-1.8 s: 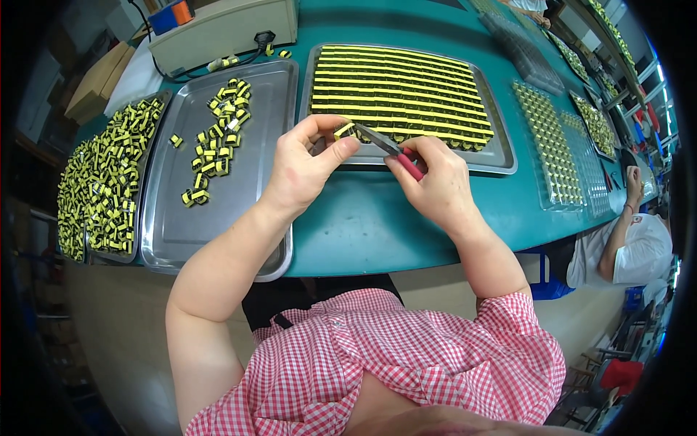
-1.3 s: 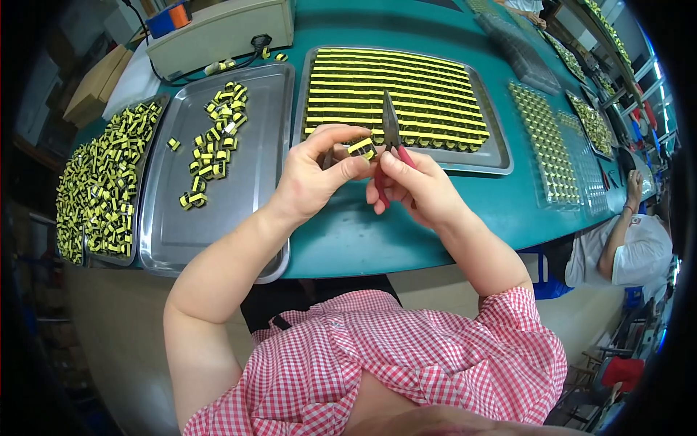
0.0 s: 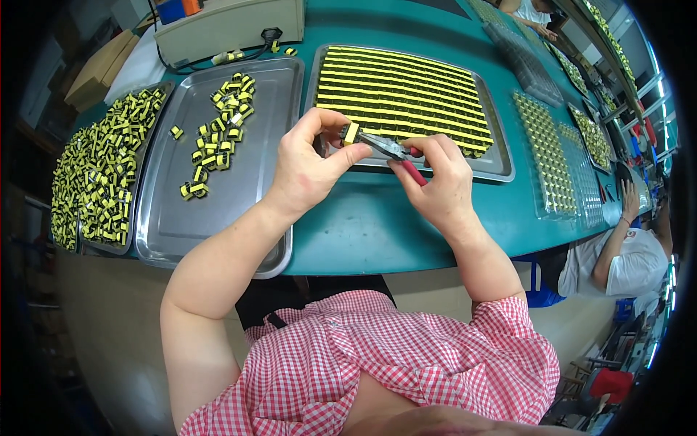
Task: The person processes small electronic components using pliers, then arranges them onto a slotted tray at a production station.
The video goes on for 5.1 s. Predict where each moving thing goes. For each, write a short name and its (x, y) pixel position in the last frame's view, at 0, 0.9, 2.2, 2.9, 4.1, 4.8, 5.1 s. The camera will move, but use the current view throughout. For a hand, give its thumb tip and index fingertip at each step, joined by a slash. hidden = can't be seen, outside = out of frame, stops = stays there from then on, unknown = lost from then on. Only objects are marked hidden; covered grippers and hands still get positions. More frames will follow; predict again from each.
red-handled needle-nose pliers: (397, 153) (407, 137) (386, 211) (371, 213) (359, 221) (348, 197) (341, 199)
small yellow and black transformer: (351, 133) (377, 150) (365, 185) (363, 188) (354, 194) (346, 178) (342, 182)
small brown flat board: (319, 144) (340, 158) (349, 183) (352, 188) (353, 189) (340, 170) (340, 171)
left hand: (367, 152)/(346, 127) (380, 167)/(376, 136) (334, 119)/(373, 126) (341, 126)/(379, 127) (342, 131)/(381, 138) (337, 116)/(362, 127) (339, 122)/(362, 133)
right hand: (401, 162)/(411, 146) (402, 147)/(377, 157) (380, 193)/(377, 177) (376, 199)/(375, 180) (369, 203)/(367, 185) (362, 190)/(362, 171) (357, 192)/(356, 175)

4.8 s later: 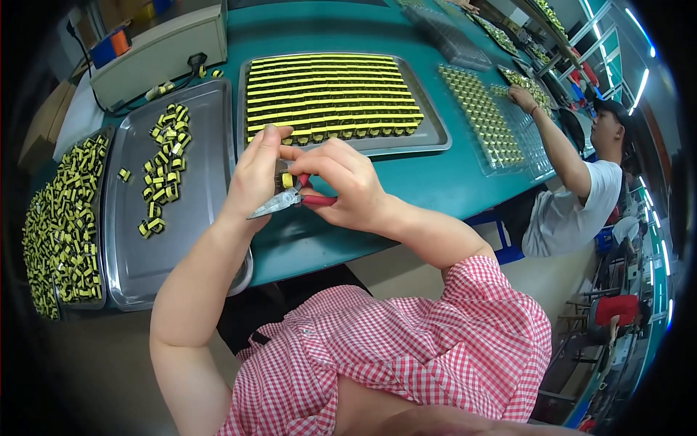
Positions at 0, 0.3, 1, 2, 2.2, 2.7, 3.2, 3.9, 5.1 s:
red-handled needle-nose pliers: (292, 197) (286, 201) (430, 116) (422, 122) (438, 109) (282, 139) (281, 160) (297, 138) (313, 131)
small brown flat board: (280, 174) (280, 176) (253, 164) (246, 159) hidden hidden hidden hidden (233, 156)
left hand: (266, 124)/(293, 130) (269, 130)/(294, 136) (240, 108)/(262, 118) (232, 104)/(256, 114) (247, 108)/(257, 117) (252, 135)/(246, 129) (179, 183)/(180, 174) (295, 135)/(290, 141) (258, 142)/(254, 126)
right hand: (305, 188)/(298, 170) (300, 191)/(294, 175) (427, 122)/(435, 116) (424, 131)/(431, 115) (432, 115)/(440, 100) (285, 148)/(290, 129) (281, 168)/(282, 150) (291, 156)/(295, 131) (309, 141)/(323, 126)

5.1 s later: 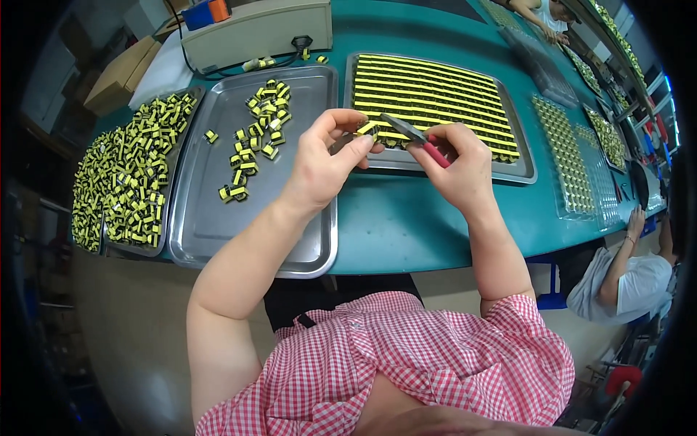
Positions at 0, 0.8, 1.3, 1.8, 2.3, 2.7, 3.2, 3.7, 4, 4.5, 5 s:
red-handled needle-nose pliers: (420, 138) (418, 142) (417, 143) (423, 144) (420, 139) (415, 142) (413, 145) (408, 144) (407, 145) (410, 139) (406, 146)
left hand: (369, 137)/(365, 120) (369, 138)/(357, 116) (368, 138)/(358, 116) (370, 145)/(363, 122) (366, 133)/(363, 118) (366, 136)/(359, 118) (369, 141)/(357, 120) (369, 139)/(355, 118) (370, 140)/(355, 120) (358, 129)/(354, 113) (355, 131)/(359, 117)
right hand: (415, 147)/(430, 136) (418, 151)/(432, 137) (418, 152)/(432, 137) (428, 151)/(438, 137) (417, 147)/(430, 135) (415, 149)/(429, 136) (414, 153)/(429, 142) (407, 153)/(423, 143) (407, 154)/(423, 144) (403, 153)/(419, 144) (405, 157)/(422, 149)

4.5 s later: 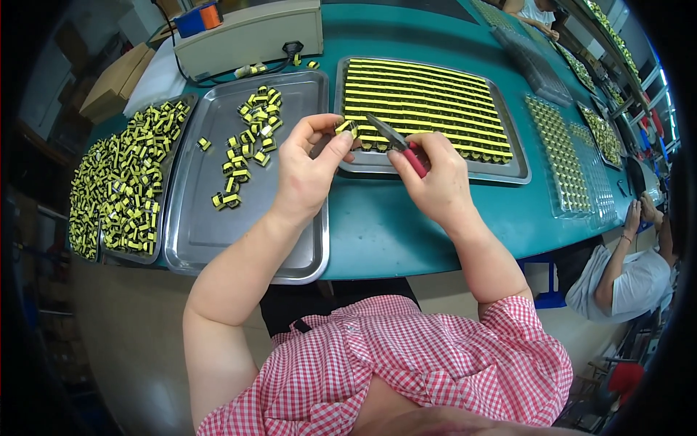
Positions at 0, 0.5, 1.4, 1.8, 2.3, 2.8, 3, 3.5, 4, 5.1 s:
red-handled needle-nose pliers: (400, 144) (396, 150) (405, 135) (395, 179) (376, 206) (366, 216) (368, 216) (360, 219) (343, 210) (365, 142)
small yellow and black transformer: (346, 130) (350, 134) (378, 154) (374, 169) (364, 185) (358, 192) (358, 192) (356, 195) (347, 190) hidden
small brown flat board: hidden hidden (344, 162) (341, 174) (346, 182) (351, 189) (351, 189) (353, 188) (338, 185) hidden
left hand: (346, 135)/(343, 119) (344, 137)/(348, 123) (372, 162)/(375, 138) (320, 116)/(359, 122) (321, 121)/(371, 126) (334, 130)/(380, 135) (336, 129)/(380, 136) (331, 132)/(381, 143) (338, 133)/(363, 144) (308, 91)/(310, 98)
right hand: (393, 157)/(409, 148) (395, 162)/(412, 153) (394, 152)/(375, 160) (385, 185)/(385, 156) (380, 190)/(375, 172) (375, 199)/(369, 181) (376, 200)/(370, 181) (377, 201)/(366, 182) (359, 202)/(358, 182) (368, 153)/(379, 141)

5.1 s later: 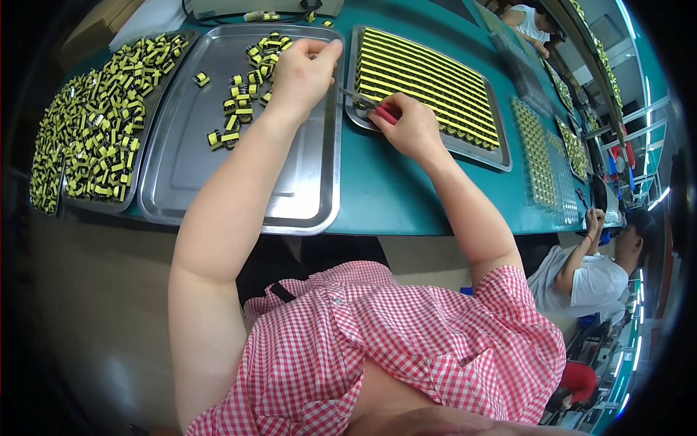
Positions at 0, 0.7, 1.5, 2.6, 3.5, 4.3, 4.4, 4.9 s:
red-handled needle-nose pliers: (372, 106) (369, 106) (426, 111) (391, 127) (430, 109) (419, 121) stops
small yellow and black transformer: (230, 140) (230, 140) hidden (236, 144) (406, 119) (389, 91) stops
small brown flat board: hidden hidden hidden hidden (365, 116) (357, 97) stops
left hand: (339, 43)/(333, 51) (335, 42)/(329, 52) (323, 83)/(318, 77) (228, 142)/(231, 129) (395, 128)/(393, 107) (391, 102)/(384, 83) stops
right hand: (375, 116)/(386, 108) (375, 117)/(380, 103) (420, 115)/(428, 104) (395, 138)/(403, 121) (426, 118)/(404, 121) (415, 132)/(428, 122) stops

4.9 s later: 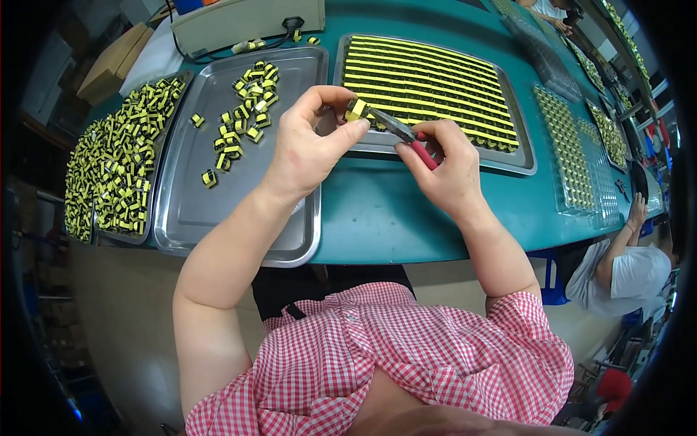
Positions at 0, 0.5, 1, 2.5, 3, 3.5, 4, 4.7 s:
small yellow and black transformer: (357, 110) (357, 112) (356, 116) (357, 114) (362, 116) (358, 116) (357, 123) (358, 127)
small brown flat board: (326, 122) (327, 125) (326, 127) (333, 124) (334, 127) (331, 126) (339, 133) hidden
left hand: (363, 124)/(353, 100) (366, 127)/(354, 99) (366, 129)/(349, 106) (360, 124)/(352, 104) (363, 126)/(361, 104) (365, 129)/(354, 108) (364, 133)/(347, 116) (362, 129)/(351, 115)
right hand: (405, 148)/(419, 133) (405, 147)/(421, 134) (405, 149)/(423, 139) (415, 141)/(431, 129) (411, 146)/(428, 130) (409, 150)/(424, 134) (414, 149)/(429, 137) (419, 147)/(433, 137)

